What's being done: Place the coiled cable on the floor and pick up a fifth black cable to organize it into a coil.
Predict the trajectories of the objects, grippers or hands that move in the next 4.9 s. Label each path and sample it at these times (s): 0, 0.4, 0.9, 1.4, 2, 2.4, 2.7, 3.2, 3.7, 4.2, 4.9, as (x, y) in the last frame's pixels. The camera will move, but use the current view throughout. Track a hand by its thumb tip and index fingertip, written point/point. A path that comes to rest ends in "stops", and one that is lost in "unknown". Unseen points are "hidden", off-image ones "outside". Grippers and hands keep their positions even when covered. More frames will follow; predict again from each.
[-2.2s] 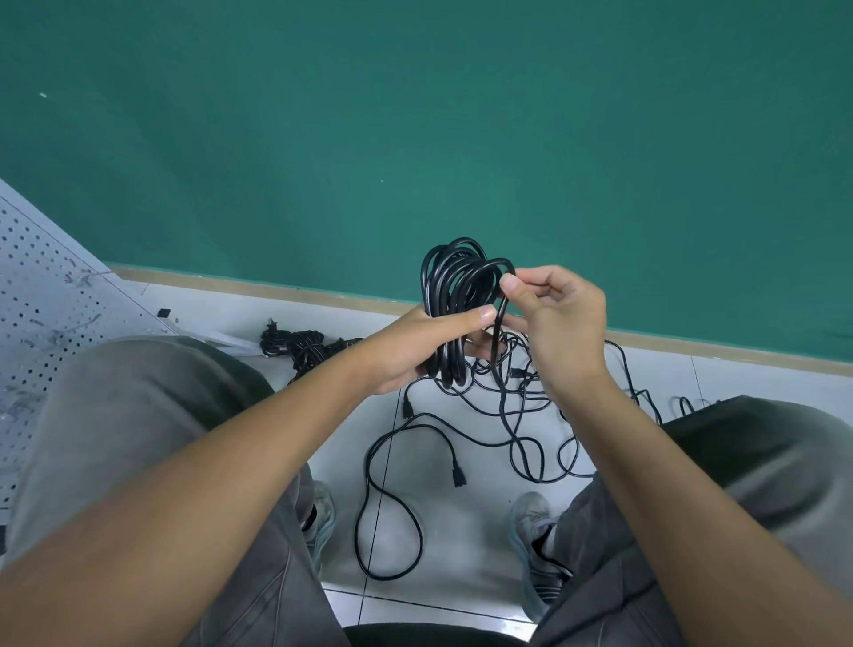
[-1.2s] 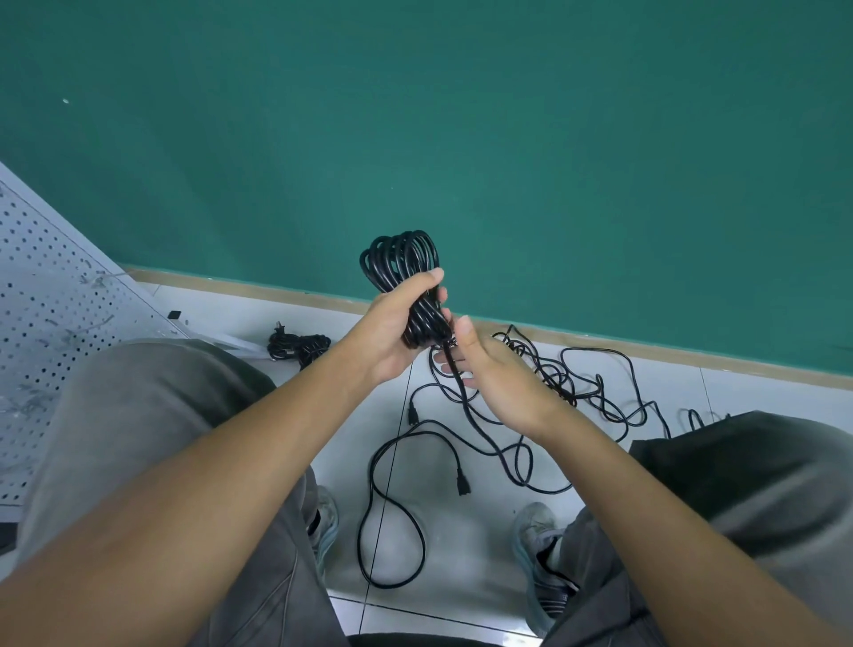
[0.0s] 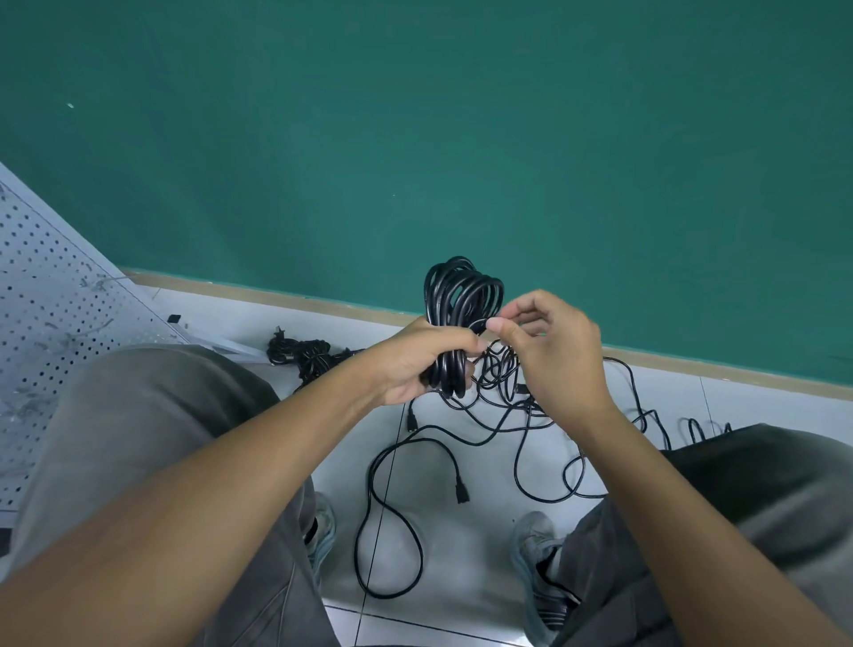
black coiled power cable: (458, 317) (450, 312) (465, 322) (461, 322) (385, 277) (444, 304) (463, 314) (448, 304) (469, 321) (462, 318) (407, 280)
left hand: (488, 354)/(482, 348) (479, 341)/(467, 343) (495, 346)/(506, 338) (493, 344)/(508, 348) (423, 277)/(413, 292) (484, 315)/(479, 335) (498, 350)/(497, 347) (491, 330)/(480, 336) (496, 346)/(509, 344) (497, 337)/(510, 338) (439, 289)/(440, 295)
right hand: (488, 320)/(502, 322) (518, 321)/(518, 324) (511, 309)/(511, 318) (507, 309)/(487, 314) (445, 386)/(444, 396) (479, 331)/(486, 324) (479, 322)/(508, 327) (523, 307)/(521, 305) (531, 293)/(526, 288) (505, 281)/(494, 283) (464, 364)/(443, 346)

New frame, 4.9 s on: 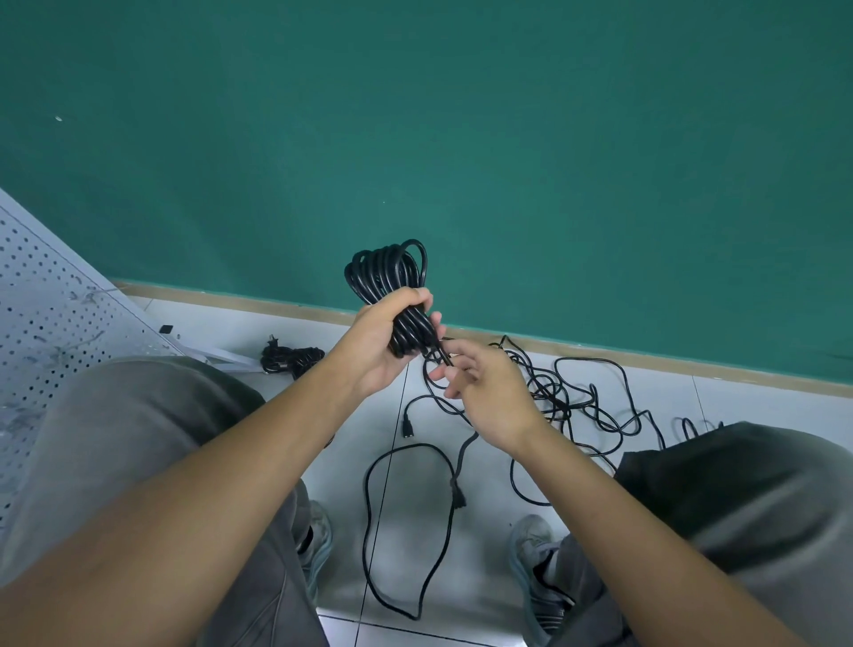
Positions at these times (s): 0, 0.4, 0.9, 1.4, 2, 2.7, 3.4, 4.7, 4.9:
black coiled power cable: (396, 287) (384, 286) (405, 295) (451, 328) (403, 280) (456, 325) (431, 306) (439, 310) (429, 300)
left hand: (427, 295)/(429, 301) (415, 280)/(417, 290) (438, 306)/(432, 318) (486, 348)/(484, 358) (436, 292)/(436, 302) (488, 360)/(493, 344) (471, 320)/(479, 331) (476, 335)/(486, 341) (462, 322)/(467, 333)
right hand: (454, 370)/(433, 351) (457, 371)/(438, 346) (471, 343)/(461, 330) (470, 330)/(493, 332) (486, 349)/(485, 348) (492, 320)/(496, 325) (495, 304)/(452, 325) (470, 324)/(487, 349) (472, 341)/(473, 345)

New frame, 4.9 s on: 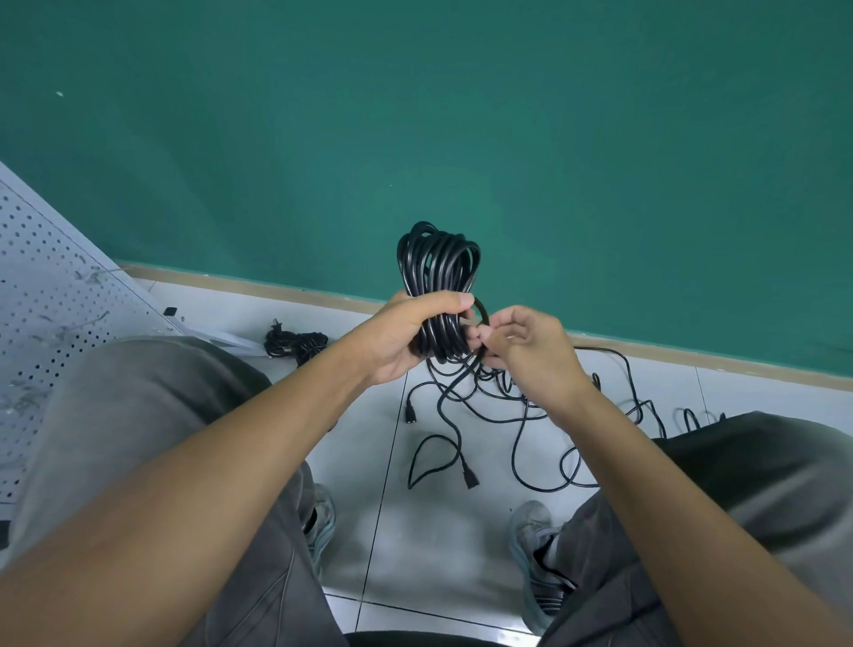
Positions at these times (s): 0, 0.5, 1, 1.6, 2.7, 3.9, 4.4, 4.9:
black coiled power cable: (439, 284) (456, 299) (469, 307) (392, 269) (459, 308) (469, 313) (494, 350) (488, 356)
left hand: (472, 306)/(477, 318) (489, 316)/(499, 320) (495, 325)/(507, 330) (425, 259)/(423, 270) (493, 329)/(498, 339) (493, 337)/(506, 325) (515, 383)/(518, 365) (512, 391)/(519, 363)
right hand: (480, 326)/(481, 330) (523, 285)/(518, 283) (516, 276)/(515, 279) (464, 329)/(456, 359) (479, 316)/(503, 323) (523, 278)/(519, 269) (534, 252)/(483, 275) (493, 278)/(474, 293)

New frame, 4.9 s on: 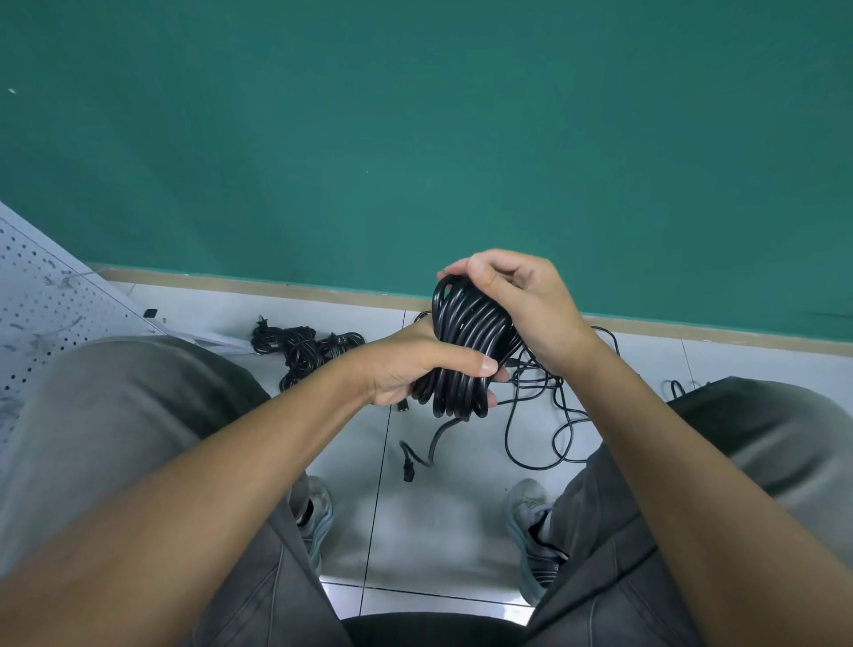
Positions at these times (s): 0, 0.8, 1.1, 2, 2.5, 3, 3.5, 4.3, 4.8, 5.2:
black coiled power cable: (468, 339) (469, 352) (459, 355) (382, 255) (384, 265) (429, 296) (402, 273) (399, 261) (422, 261) (498, 353)
left hand: (493, 371)/(500, 344) (492, 384)/(501, 357) (485, 389)/(493, 352) (412, 243)/(418, 250) (421, 275)/(397, 284) (464, 297)/(472, 308) (434, 270)/(439, 278) (421, 255)/(449, 261) (437, 271)/(469, 268) (503, 402)/(505, 395)
right hand: (469, 259)/(451, 276) (448, 313)/(474, 305) (440, 319)/(465, 315) (477, 292)/(414, 333) (455, 326)/(432, 320) (465, 293)/(462, 282) (477, 306)/(474, 309) (492, 318)/(487, 340) (519, 253)/(490, 314) (489, 211)/(508, 306)

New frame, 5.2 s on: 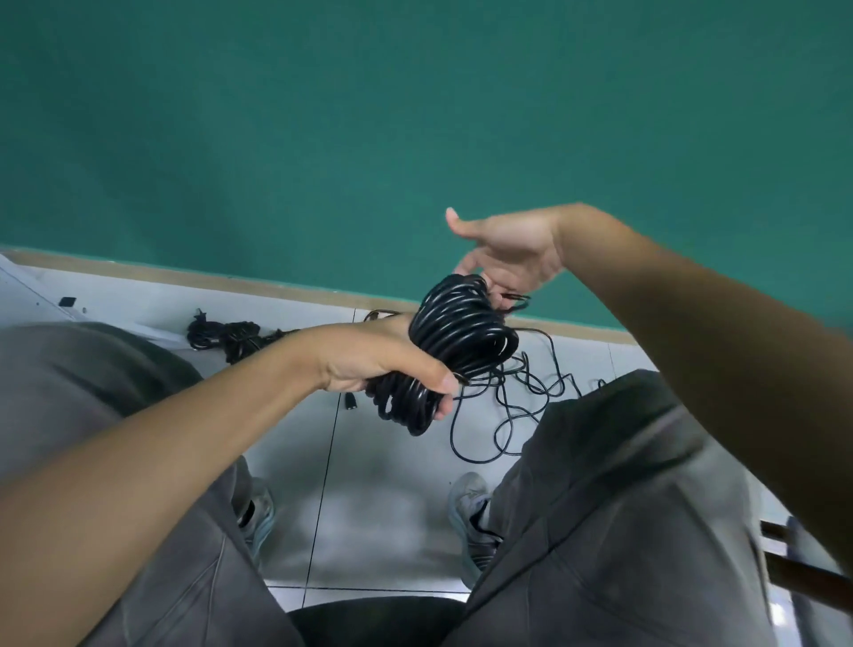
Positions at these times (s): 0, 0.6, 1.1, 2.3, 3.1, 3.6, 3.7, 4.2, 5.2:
black coiled power cable: (446, 347) (443, 359) (445, 364) (417, 317) (421, 286) (419, 296) (425, 298) stops
left hand: (451, 389)/(452, 385) (436, 408)/(426, 381) (448, 412)/(438, 339) (453, 335)/(434, 301) (449, 292)/(455, 277) (439, 283)/(471, 302) (447, 286)/(477, 300) (452, 306)/(454, 298) (440, 292)/(476, 295)
right hand: (442, 214)/(457, 304) (420, 242)/(443, 274) (447, 239)/(458, 286) (474, 311)/(463, 303) (468, 316)/(442, 297) (441, 323)/(431, 294) (448, 321)/(436, 293) (461, 323)/(449, 310) (479, 312)/(466, 291)

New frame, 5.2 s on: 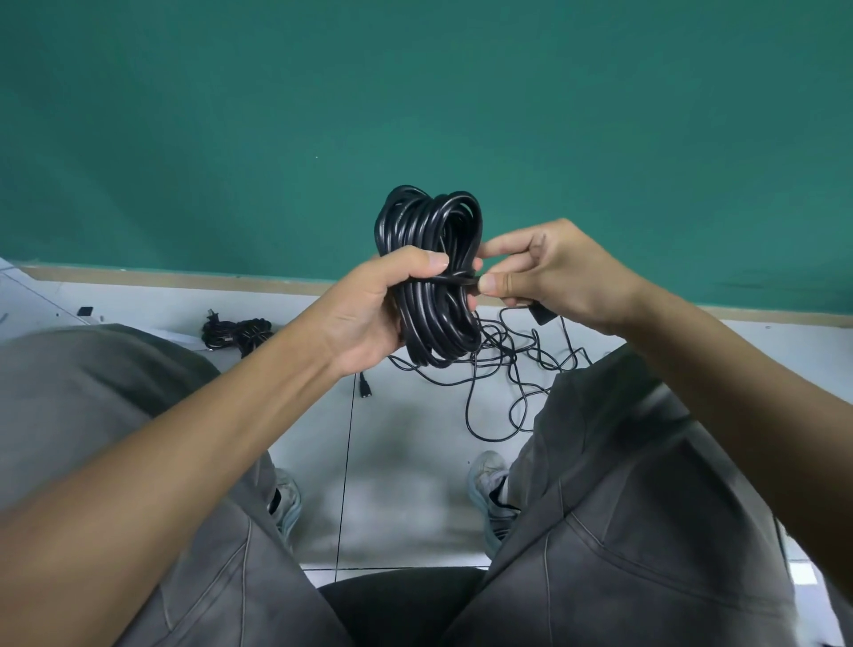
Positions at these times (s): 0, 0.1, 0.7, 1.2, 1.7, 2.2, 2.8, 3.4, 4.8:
black coiled power cable: (432, 276) (433, 274) (417, 276) (427, 302) (416, 285) (427, 287) (403, 264) (412, 270) (435, 285)
left hand: (440, 267)/(476, 268) (444, 268)/(473, 263) (443, 276)/(445, 263) (458, 293)/(436, 272) (423, 255)/(425, 266) (424, 252)/(452, 272) (411, 233)/(430, 243) (426, 253)/(419, 243) (411, 226)/(426, 248)
right hand: (481, 285)/(467, 266) (489, 281)/(474, 257) (474, 293)/(467, 320) (469, 303)/(502, 282) (488, 259)/(499, 209) (499, 249)/(490, 227) (510, 238)/(512, 216) (460, 261)/(450, 253) (474, 231)/(456, 256)

